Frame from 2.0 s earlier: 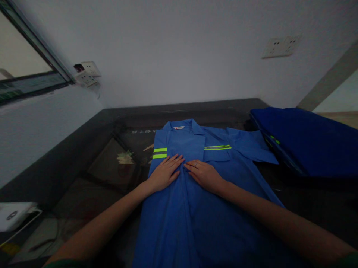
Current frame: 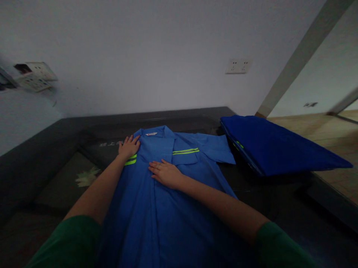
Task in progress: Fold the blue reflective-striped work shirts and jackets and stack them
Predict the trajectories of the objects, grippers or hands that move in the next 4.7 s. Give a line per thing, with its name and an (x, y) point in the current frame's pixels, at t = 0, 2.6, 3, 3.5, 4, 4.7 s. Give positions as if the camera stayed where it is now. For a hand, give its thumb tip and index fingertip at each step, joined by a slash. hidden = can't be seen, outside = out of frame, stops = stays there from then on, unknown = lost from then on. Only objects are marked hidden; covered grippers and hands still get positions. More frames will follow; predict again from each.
blue work shirt with reflective stripes: (165, 194) (158, 223) (154, 230) (152, 227) (154, 208) (159, 192)
left hand: (139, 141)/(138, 136) (154, 128)/(154, 123) (143, 156)/(141, 144) (136, 161)/(136, 150) (145, 178)/(160, 163) (151, 168)/(153, 162)
right hand: (152, 177)/(148, 169) outside outside outside outside (168, 132)/(169, 132)

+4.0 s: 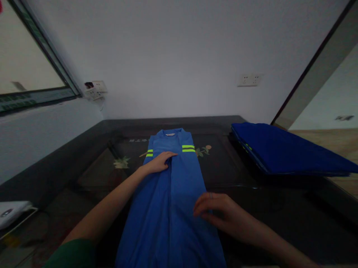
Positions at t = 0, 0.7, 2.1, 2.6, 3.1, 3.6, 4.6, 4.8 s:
blue work shirt with reflective stripes: (171, 190) (174, 180) (172, 185) (172, 186) (171, 182) (172, 179) (172, 192) (172, 196)
left hand: (165, 165)/(177, 155) (169, 159)/(171, 155) (163, 166)/(169, 164) (168, 169)/(174, 165) stops
right hand: (201, 213)/(192, 219) (183, 133)/(184, 134) (169, 156)/(170, 156) (171, 151)/(170, 150) (183, 140)/(186, 136) (190, 133)/(191, 134) (182, 155)/(183, 147) (183, 152)/(185, 144)

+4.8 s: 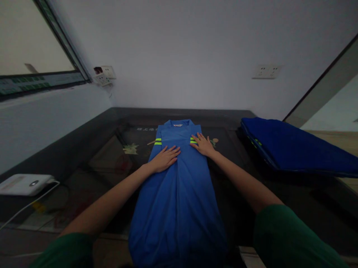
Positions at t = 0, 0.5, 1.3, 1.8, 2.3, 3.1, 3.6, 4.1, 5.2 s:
blue work shirt with reflective stripes: (178, 182) (178, 187) (178, 196) (178, 199) (178, 209) (188, 185) (192, 174) (188, 180) (188, 181)
left hand: (177, 158)/(182, 152) (184, 181)/(185, 165) outside/(188, 260) (140, 249)/(159, 256) outside unknown
right hand: (191, 143)/(193, 135) (186, 163)/(186, 153) (222, 258)/(201, 262) (219, 256)/(200, 260) outside unknown

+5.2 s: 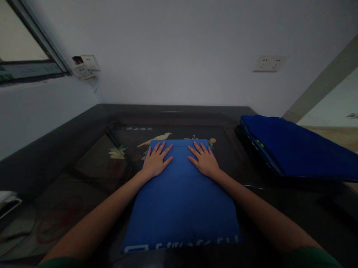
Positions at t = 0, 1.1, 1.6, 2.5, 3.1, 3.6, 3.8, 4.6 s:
blue work shirt with reflective stripes: (182, 190) (183, 195) (182, 198) (185, 211) (185, 212) (187, 216) (188, 220) (184, 208)
left hand: (172, 157)/(171, 146) (178, 206)/(182, 184) (190, 239)/(196, 214) (129, 249)/(129, 214) (131, 257)/(137, 222) (130, 267)/(133, 238) (127, 257)/(130, 217) (175, 223)/(180, 202)
right hand: (189, 157)/(189, 146) (197, 197)/(195, 176) (196, 227)/(192, 201) (250, 253)/(241, 219) (245, 256)/(232, 216) (250, 266)/(251, 238) (251, 253)/(248, 232) (209, 227)/(207, 203)

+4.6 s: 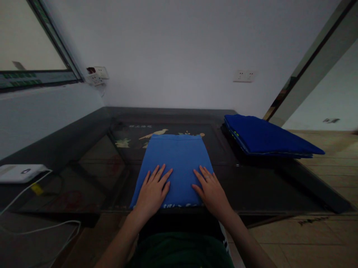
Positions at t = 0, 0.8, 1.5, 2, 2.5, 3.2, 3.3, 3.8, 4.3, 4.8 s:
blue work shirt with reflective stripes: (176, 168) (176, 170) (178, 167) (220, 130) (277, 110) (269, 134) stops
left hand: (169, 182)/(173, 170) (147, 148)/(148, 145) (157, 140)/(158, 133) (192, 104)/(195, 99) unknown
right hand: (193, 184)/(193, 170) (216, 182)/(215, 172) (209, 190)/(204, 175) (261, 140)/(250, 128) (330, 118)/(320, 108) (309, 143)/(304, 138) (308, 144)/(303, 139) (294, 127)/(293, 122) (273, 134)/(272, 131) (241, 115)/(235, 118)

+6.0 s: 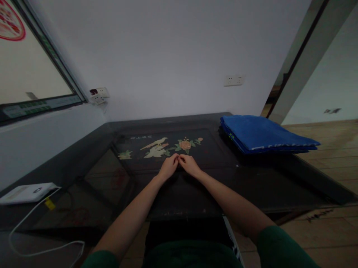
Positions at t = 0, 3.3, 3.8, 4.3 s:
black smartphone: (312, 181) (312, 181) (312, 179) (305, 190)
left hand: (177, 160)/(181, 161) (185, 167)/(190, 169) stops
right hand: (178, 159)/(179, 164) (314, 171)/(314, 172) (310, 171)/(307, 174) (295, 187)/(300, 172)

